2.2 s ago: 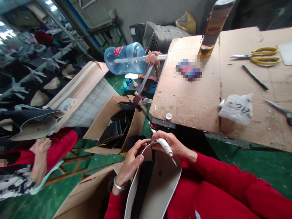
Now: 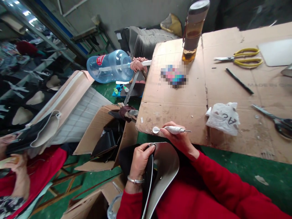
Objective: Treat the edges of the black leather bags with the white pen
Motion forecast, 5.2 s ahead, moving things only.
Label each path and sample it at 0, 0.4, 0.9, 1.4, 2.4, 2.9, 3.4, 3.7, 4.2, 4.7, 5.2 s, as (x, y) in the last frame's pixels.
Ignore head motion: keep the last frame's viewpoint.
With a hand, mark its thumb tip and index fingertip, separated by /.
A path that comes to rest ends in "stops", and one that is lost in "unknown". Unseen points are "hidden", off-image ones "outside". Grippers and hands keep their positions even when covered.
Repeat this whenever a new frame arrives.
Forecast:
white pen tool: (175, 130) (173, 134) (177, 130) (176, 130) (176, 128) (173, 133) (179, 127) (177, 128) (174, 129) (178, 128) (183, 125)
black leather bag with beige lining: (157, 176) (157, 178) (159, 180) (160, 183) (156, 177) (156, 178) (157, 179) (157, 180) (159, 180) (160, 183) (150, 186)
left hand: (156, 146)/(157, 146) (156, 147)/(157, 146) (160, 150)/(160, 148) (161, 151)/(161, 148) (155, 145)/(155, 143) (155, 145)/(153, 141) (155, 146)/(152, 140) (155, 146)/(153, 140) (157, 146)/(155, 141) (158, 147)/(154, 142) (147, 149)/(144, 142)
right hand: (162, 130)/(163, 131) (160, 133)/(162, 135) (164, 135)/(165, 136) (164, 137)/(165, 138) (163, 129)/(164, 130) (161, 132)/(162, 134) (165, 129)/(166, 131) (164, 134)/(165, 136) (162, 136)/(164, 138) (165, 133)/(165, 135) (169, 126)/(170, 126)

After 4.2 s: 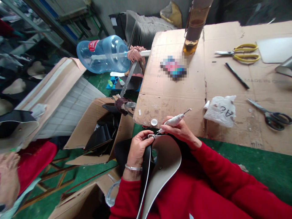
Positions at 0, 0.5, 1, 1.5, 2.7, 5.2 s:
white pen tool: (173, 121) (177, 120) (182, 116) (185, 121) (94, 193) (122, 161)
black leather bag with beige lining: (157, 170) (158, 173) (148, 177) (108, 209) outside (130, 208)
left hand: (156, 138)/(152, 133) (156, 139)/(152, 134) (145, 141)/(142, 134) (67, 162)/(63, 158) outside unknown
right hand: (161, 127)/(163, 130) (164, 125)/(164, 127) (168, 117)/(168, 118) (174, 118)/(171, 111) (90, 202)/(78, 198) (115, 168)/(115, 161)

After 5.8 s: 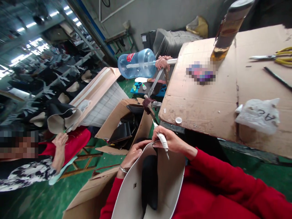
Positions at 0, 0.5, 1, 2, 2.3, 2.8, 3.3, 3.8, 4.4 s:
white pen tool: (162, 140) (162, 140) (182, 131) (199, 119) (199, 122) (205, 115) (201, 117) (199, 118) (202, 116)
black leather bag with beige lining: (150, 182) (160, 182) (163, 174) (178, 158) (179, 158) (180, 159) (183, 160) (185, 160) (179, 159)
left hand: (144, 150)/(152, 141) (158, 148)/(156, 147) (155, 142)/(155, 140) (179, 132)/(177, 133) (178, 133)/(177, 133) (181, 133)/(179, 133) (185, 133)/(182, 134) (185, 135)/(185, 138) (176, 131)/(175, 131)
right hand: (153, 146)/(156, 139) (153, 146)/(156, 140) (172, 129)/(169, 123) (186, 117)/(188, 119) (186, 119)/(187, 123) (191, 116)/(191, 120) (189, 121)/(190, 126) (189, 121)/(190, 127) (189, 115)/(189, 119)

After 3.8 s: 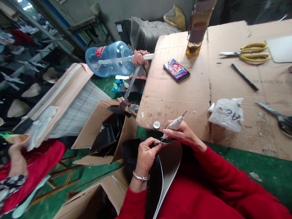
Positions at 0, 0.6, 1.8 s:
left hand: (163, 144)/(162, 147) (154, 139)/(153, 139) (157, 141)/(155, 139)
right hand: (164, 131)/(167, 136) (164, 123)/(165, 125) (164, 132)/(165, 133)

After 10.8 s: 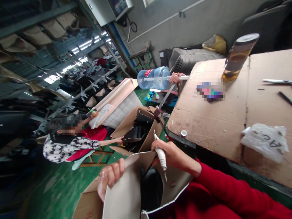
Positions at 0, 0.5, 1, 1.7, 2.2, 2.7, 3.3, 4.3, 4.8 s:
white pen tool: (161, 154) (165, 150) (163, 156) (164, 154) (168, 149) (207, 136) (203, 132) (207, 134) (213, 132)
black leather bag with beige lining: (145, 186) (147, 185) (153, 187) (160, 188) (165, 178) (177, 170) (183, 170) (186, 171) (188, 172)
left hand: (106, 171)/(112, 188) (111, 189)/(119, 197) (147, 154)/(153, 154) (160, 158)/(162, 155) (163, 152)/(163, 151) (173, 144)/(172, 143) (183, 142)/(181, 141) (187, 143)/(187, 143) (187, 145)/(187, 146)
right hand: (152, 164)/(153, 153) (155, 153)/(159, 150) (156, 158)/(158, 156) (158, 154)/(160, 151) (160, 148)/(163, 145) (195, 132)/(192, 130) (193, 132)/(194, 134) (196, 136)/(197, 140) (200, 131)/(200, 137)

